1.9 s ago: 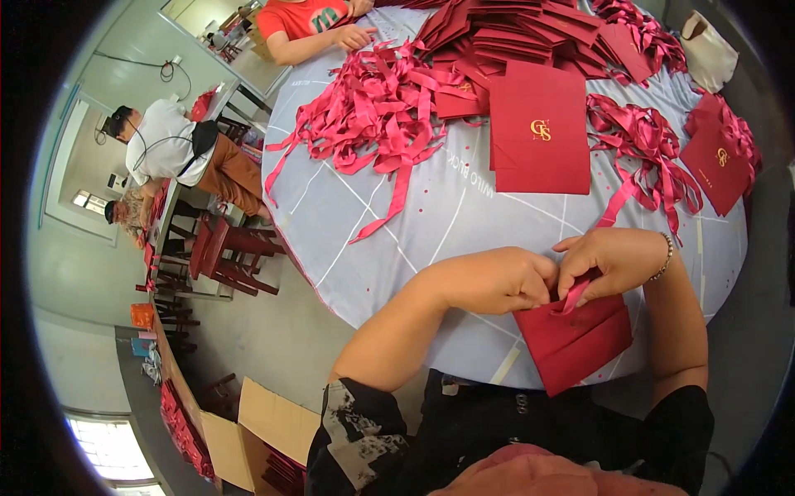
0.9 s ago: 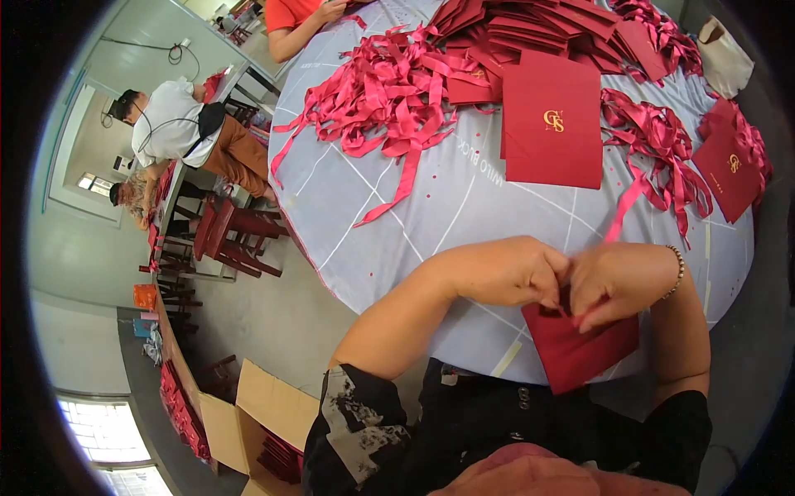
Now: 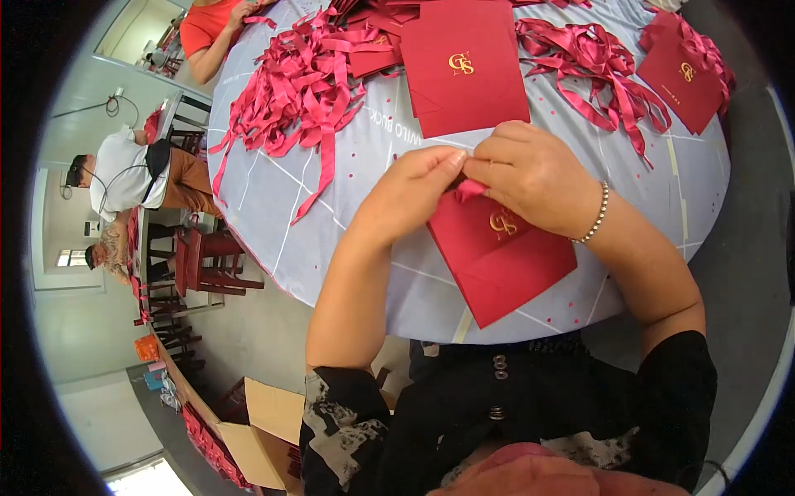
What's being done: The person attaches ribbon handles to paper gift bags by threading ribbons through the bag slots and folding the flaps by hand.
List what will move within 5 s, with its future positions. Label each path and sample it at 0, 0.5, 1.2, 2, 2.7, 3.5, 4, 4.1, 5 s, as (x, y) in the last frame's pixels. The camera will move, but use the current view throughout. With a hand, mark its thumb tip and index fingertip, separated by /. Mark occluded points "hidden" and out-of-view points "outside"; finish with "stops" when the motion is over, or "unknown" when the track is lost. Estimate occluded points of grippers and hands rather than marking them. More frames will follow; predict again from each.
red paper gift bag with gold logo: (501, 248) (490, 240) (482, 227) (479, 216) (485, 219) (496, 228) (499, 237) (497, 242) (501, 255)
pink satin ribbon: (470, 190) (492, 171) (529, 180) (503, 165) (506, 173) (490, 216) (529, 236) (538, 251) (516, 258)
left hand: (462, 158)/(477, 173) (459, 173)/(467, 183) (469, 162)/(454, 186) (460, 168)/(454, 166) (462, 171)/(460, 167) (478, 178)/(478, 175) (487, 187)/(486, 181) (483, 186)/(487, 179) (457, 183)/(454, 189)
right hand: (480, 193)/(484, 175) (523, 143)/(506, 130) (547, 106)/(528, 100) (496, 166)/(492, 159) (490, 164)/(489, 158) (508, 172)/(513, 170) (523, 179)/(506, 163) (524, 179)/(511, 167) (543, 200)/(545, 191)

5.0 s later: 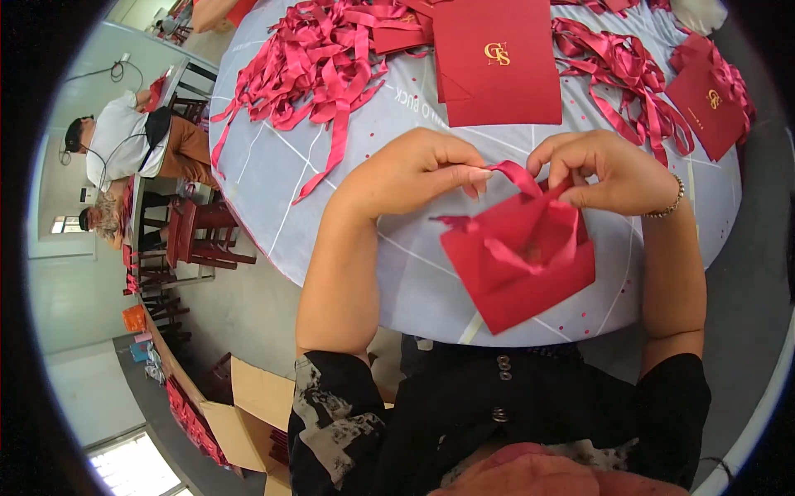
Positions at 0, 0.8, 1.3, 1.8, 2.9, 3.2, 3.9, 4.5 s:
red paper gift bag with gold logo: (518, 258) (579, 216) (540, 141) (502, 152) (525, 190) (524, 197) (527, 202) (530, 202)
pink satin ribbon: (534, 263) (592, 171) (597, 124) (552, 82) (556, 107) (557, 107) (495, 103) (494, 102)
pink satin ribbon: hidden hidden hidden hidden (593, 156) (615, 162) (623, 171) (621, 172)
left hand: (482, 178)/(476, 184) (464, 111)/(465, 130) (558, 216)/(536, 96) (489, 147)/(445, 78) (500, 177)/(481, 122) (502, 179)/(489, 126) (499, 173)/(486, 141) (499, 170)/(488, 139)
right hand: (567, 206)/(571, 198) (633, 172)/(636, 159) (548, 203)/(564, 163) (591, 103)/(602, 96) (579, 84)/(576, 80) (524, 166)/(523, 164) (527, 153)/(522, 147) (517, 156)/(516, 151)

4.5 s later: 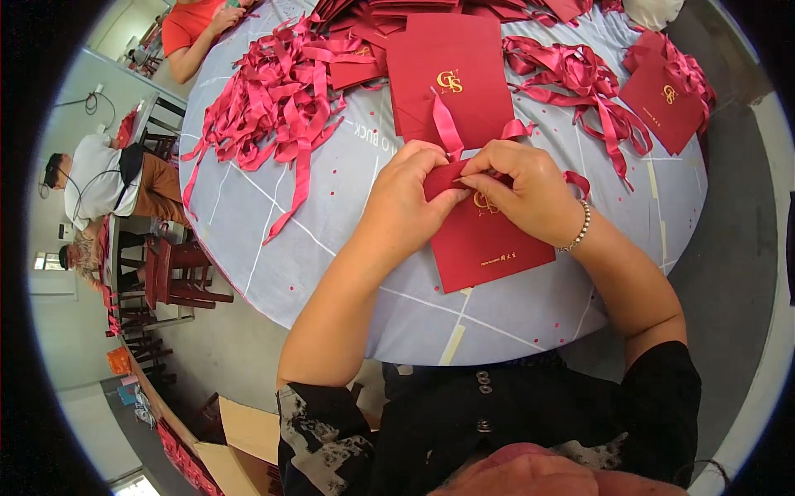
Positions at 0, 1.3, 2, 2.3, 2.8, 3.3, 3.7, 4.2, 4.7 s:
red paper gift bag with gold logo: (489, 223) (486, 222) (497, 222) (496, 218) (507, 228) (513, 255) (543, 263) (513, 251) (505, 258)
pink satin ribbon: (447, 129) (440, 131) (450, 132) (448, 135) (511, 131) (497, 150) (509, 140) (493, 143) (491, 158)
pink satin ribbon: (576, 182) (574, 183) (574, 182) (578, 181) (580, 183) (575, 182) (465, 211) (475, 219) (470, 233)
left hand: (457, 195)/(444, 166) (451, 193)/(438, 171) (461, 203)/(451, 179) (464, 199)/(445, 170) (452, 196)/(460, 184) (458, 244)/(469, 239) (424, 204)/(425, 201) (469, 173)/(472, 171) (467, 211)/(478, 194)
right hand: (473, 180)/(471, 175) (467, 186)/(474, 182) (472, 187)/(475, 184) (475, 190)/(475, 183) (484, 203)/(496, 182) (486, 234)/(510, 214) (498, 236)/(541, 212) (490, 233)/(505, 201) (475, 238)/(482, 227)

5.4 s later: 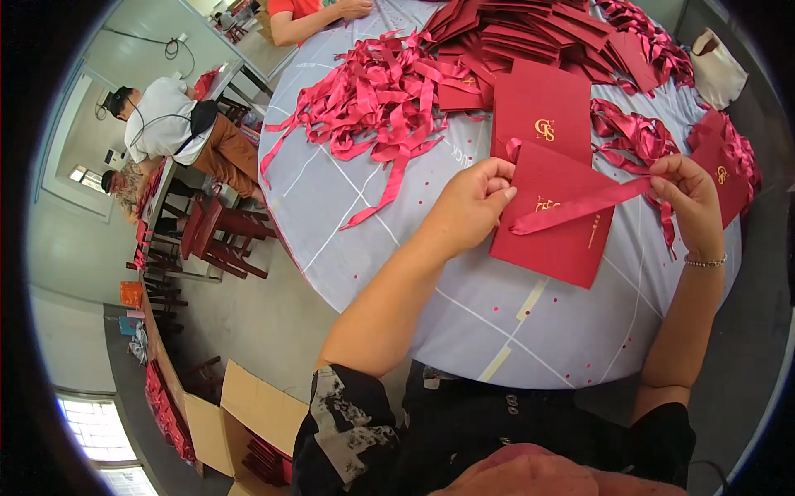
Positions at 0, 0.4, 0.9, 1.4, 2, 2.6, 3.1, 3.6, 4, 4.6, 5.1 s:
red paper gift bag with gold logo: (554, 215) (528, 270) (527, 276) (532, 285) (536, 291) (534, 303) (532, 296) (537, 299) (533, 297) (536, 301) (534, 318)
pink satin ribbon: (513, 149) (545, 183) (549, 192) (550, 200) (554, 208) (557, 212) (556, 211) (553, 203) (559, 207) (556, 205) (559, 224)
pink satin ribbon: (581, 206) (568, 217) (544, 267) (522, 267) (527, 272) (519, 278) (520, 278) (529, 282) (522, 281) (551, 279) (554, 309)
left hand: (515, 194)/(514, 187) (526, 224)/(530, 215) (525, 233)/(528, 222) (529, 240)/(529, 229) (528, 245)/(536, 231) (529, 250)/(535, 245) (528, 247)/(532, 243) (532, 249)/(537, 242) (531, 251)/(535, 241) (539, 258)/(540, 248) (535, 271)/(544, 264)
right hand: (652, 184)/(652, 177) (641, 158)/(628, 151) (563, 230)/(556, 220) (552, 227)/(554, 225) (554, 234)/(557, 235) (554, 245)/(558, 249) (556, 243)/(558, 245) (556, 243)/(555, 237) (560, 250)/(561, 244) (566, 253)/(564, 236) (571, 270)/(584, 259)

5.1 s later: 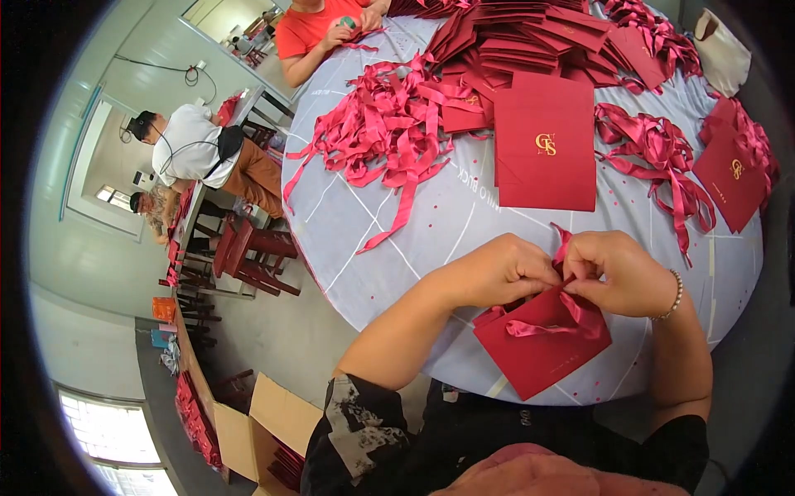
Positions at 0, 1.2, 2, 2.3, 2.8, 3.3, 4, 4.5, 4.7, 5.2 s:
red paper gift bag with gold logo: (542, 335) (569, 304) (730, 178) stops
red paper gift bag with gold logo: (545, 146) (545, 146) (545, 146) (545, 146) (543, 150) (534, 244) (554, 262) (553, 263) (555, 267) (556, 273)
pink satin ribbon: (563, 241) (591, 235) hidden hidden hidden hidden hidden hidden hidden hidden
pink satin ribbon: (559, 326) (570, 274) hidden hidden hidden hidden hidden hidden hidden hidden
pink satin ribbon: hidden hidden hidden hidden hidden (636, 219) (647, 218) (651, 242) stops
left hand: (541, 288)/(551, 281) (535, 256)/(513, 271) (532, 228)/(524, 234) (532, 225)/(526, 225) (548, 235)/(541, 227) (538, 225)/(538, 187) (536, 244)/(525, 223) (525, 241)/(512, 225) (528, 246)/(513, 229) (526, 248)/(519, 232)
right hand: (575, 287)/(587, 276) (609, 263)/(626, 252) (692, 167)/(692, 156) (616, 157)/(619, 154) (553, 126)/(556, 122) (555, 208)/(556, 204) (574, 214)/(576, 210) (549, 235)/(546, 229) stops

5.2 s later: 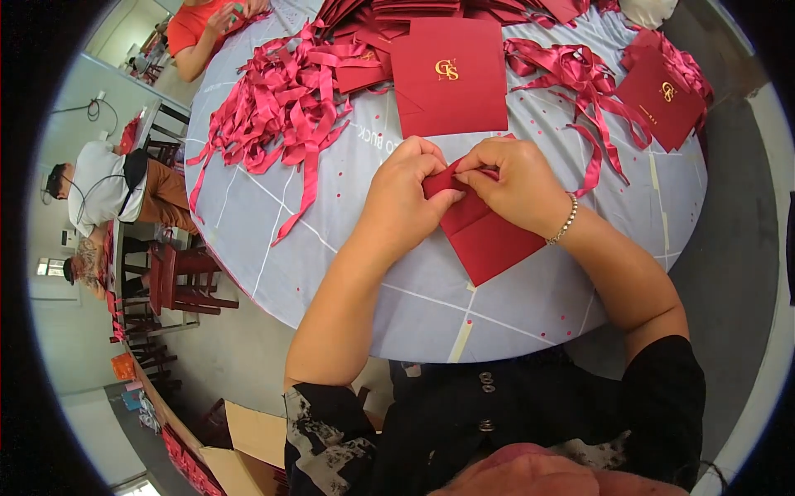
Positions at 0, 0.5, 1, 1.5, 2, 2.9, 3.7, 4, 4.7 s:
red paper gift bag with gold logo: (489, 216) (495, 211) (509, 240) (540, 273) (492, 242) (483, 238) (486, 239) (475, 229) (471, 230)
pink satin ribbon: (589, 171) (591, 170) (593, 168) (474, 221) (521, 202) (503, 190) (513, 209) (474, 254) (484, 233)
left hand: (451, 196)/(439, 181) (459, 196)/(450, 178) (454, 204)/(462, 198) (437, 216)/(437, 211) (448, 183)/(454, 191) (460, 199)/(452, 207) (464, 209)/(457, 206) (451, 197)/(446, 193) (450, 190)/(445, 188)
right hand: (466, 175)/(463, 170) (474, 184)/(472, 179) (488, 207)/(483, 189) (483, 252)/(510, 218) (456, 236)/(458, 217) (557, 159)/(561, 157) (512, 146)/(500, 135) (485, 173)/(477, 165) (478, 178)/(475, 180)

